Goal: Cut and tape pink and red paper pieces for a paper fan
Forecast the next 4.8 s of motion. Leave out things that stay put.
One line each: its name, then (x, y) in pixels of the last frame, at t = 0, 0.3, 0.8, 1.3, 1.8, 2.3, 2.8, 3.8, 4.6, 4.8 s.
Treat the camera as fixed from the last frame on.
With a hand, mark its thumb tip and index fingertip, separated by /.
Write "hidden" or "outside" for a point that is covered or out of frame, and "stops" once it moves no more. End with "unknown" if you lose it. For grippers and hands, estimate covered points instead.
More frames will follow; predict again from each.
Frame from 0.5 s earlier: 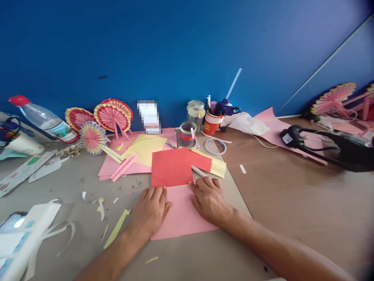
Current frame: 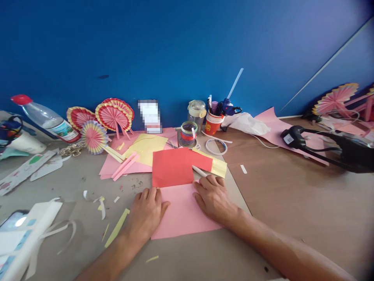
pink paper sheet: (184, 210) (184, 210) (184, 210) (186, 218) stops
large red paper square: (172, 168) (173, 168) (170, 168) (164, 176) stops
silver utility knife: (200, 172) (200, 172) (200, 172) (200, 172) (191, 168) (207, 183) (206, 182) (199, 172) (211, 182) (211, 181)
left hand: (165, 199)/(159, 191) (165, 199)/(154, 196) (161, 191)/(158, 189) (166, 196)/(167, 196) (173, 205)/(177, 196) (173, 204)/(176, 195) (173, 203)/(176, 193) (173, 203)/(176, 193) (174, 204)/(175, 188) (174, 203)/(175, 187)
right hand: (196, 192)/(195, 186) (195, 193)/(194, 187) (194, 194)/(192, 186) (206, 173)/(199, 174) (198, 173)/(195, 171) (224, 182)/(217, 180) (217, 179)/(209, 180) (205, 176)/(210, 186) (223, 184)/(214, 183) (222, 183)/(213, 184)

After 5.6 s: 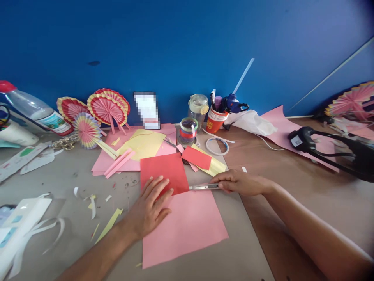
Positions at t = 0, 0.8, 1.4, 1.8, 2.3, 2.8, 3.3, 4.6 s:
pink paper sheet: (182, 226) (182, 230) (182, 231) (182, 231) (182, 230) (182, 231) (182, 232) (182, 243)
large red paper square: (164, 176) (168, 177) (168, 177) (168, 177) (168, 176) (167, 177) (168, 177) (162, 186)
silver utility knife: (206, 187) (209, 192) (214, 191) (219, 193) (216, 192) (212, 193) (211, 193) (207, 198)
left hand: (169, 206)/(173, 190) (168, 207)/(173, 194) (169, 206)/(174, 194) (168, 206)/(174, 195) (169, 207)/(174, 195) (168, 207)/(174, 195) (169, 207)/(175, 195) (186, 244)/(192, 194)
right hand: (218, 186)/(210, 189) (225, 193)/(212, 191) (231, 193)/(218, 190) (239, 194)/(224, 191) (234, 193)/(220, 190) (229, 195)/(215, 191) (229, 196)/(215, 192) (227, 198)/(213, 196)

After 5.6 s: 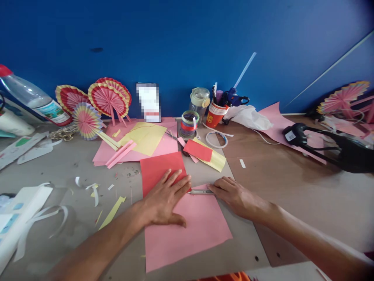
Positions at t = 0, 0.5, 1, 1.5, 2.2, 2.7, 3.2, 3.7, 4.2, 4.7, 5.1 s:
pink paper sheet: (184, 226) (185, 227) (187, 230) (187, 229) (186, 231) (186, 232) (187, 232) (184, 232) (187, 230) stops
large red paper square: (164, 176) (164, 176) (162, 179) (162, 180) (162, 181) stops
silver utility knife: (203, 192) (199, 194) (197, 195) (189, 199) (183, 203) (178, 206) (170, 209) (167, 210) (168, 210) (165, 210) (163, 211)
left hand: (189, 226)/(193, 184) (189, 226)/(194, 184) (174, 234)/(183, 188) (174, 237)/(184, 190) (163, 245)/(174, 193) (159, 248)/(170, 195) (158, 252)/(170, 195) (155, 250)/(163, 192) (154, 228)/(157, 196) (155, 229)/(157, 195) unknown
right hand: (222, 192)/(207, 188) (213, 195)/(202, 190) (212, 195)/(201, 190) (206, 198)/(192, 195) (201, 201)/(187, 199) (196, 204)/(184, 200) (186, 209)/(176, 205) (184, 210)/(175, 207) (188, 210)/(176, 208) (186, 210)/(176, 210) (185, 212)/(172, 211)

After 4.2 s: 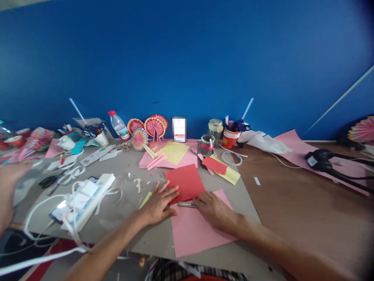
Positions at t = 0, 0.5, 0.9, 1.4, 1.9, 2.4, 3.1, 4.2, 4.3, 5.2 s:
pink paper sheet: (202, 222) (203, 224) (203, 224) (203, 224) (205, 228) (204, 227) (205, 230) (201, 228) (200, 228) (204, 227)
silver utility knife: (188, 205) (186, 205) (184, 206) (183, 206) (187, 207) (182, 208) (218, 177) stops
right hand: (204, 209)/(194, 206) (202, 209)/(194, 208) (202, 211)/(191, 208) (201, 213)/(188, 208) (206, 212)/(193, 209) (200, 213)/(189, 209) (229, 183)/(221, 177) (214, 203)/(206, 201) (215, 202)/(207, 200) (190, 169)/(184, 164)

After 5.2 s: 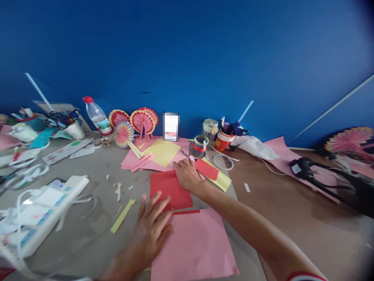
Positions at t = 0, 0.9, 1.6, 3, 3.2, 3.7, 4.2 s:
large red paper square: (170, 190) (157, 161) stops
small red paper rectangle: (207, 169) (197, 164) hidden (218, 210) (221, 215) (220, 220) (219, 218)
left hand: (169, 223)/(175, 211) (219, 239)/(216, 220) (216, 242)/(212, 217) (195, 209)/(197, 205) (202, 220)/(207, 231) (207, 231)/(212, 227) (208, 232)/(212, 226)
right hand: (180, 173)/(174, 166) (195, 164)/(192, 158) (208, 160)/(211, 168) (225, 201)/(219, 196) (230, 207)/(222, 202) stops

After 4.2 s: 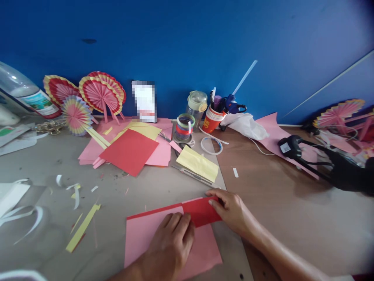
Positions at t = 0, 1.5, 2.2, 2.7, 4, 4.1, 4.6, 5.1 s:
left hand: (189, 234)/(194, 225) (192, 241)/(198, 230) stops

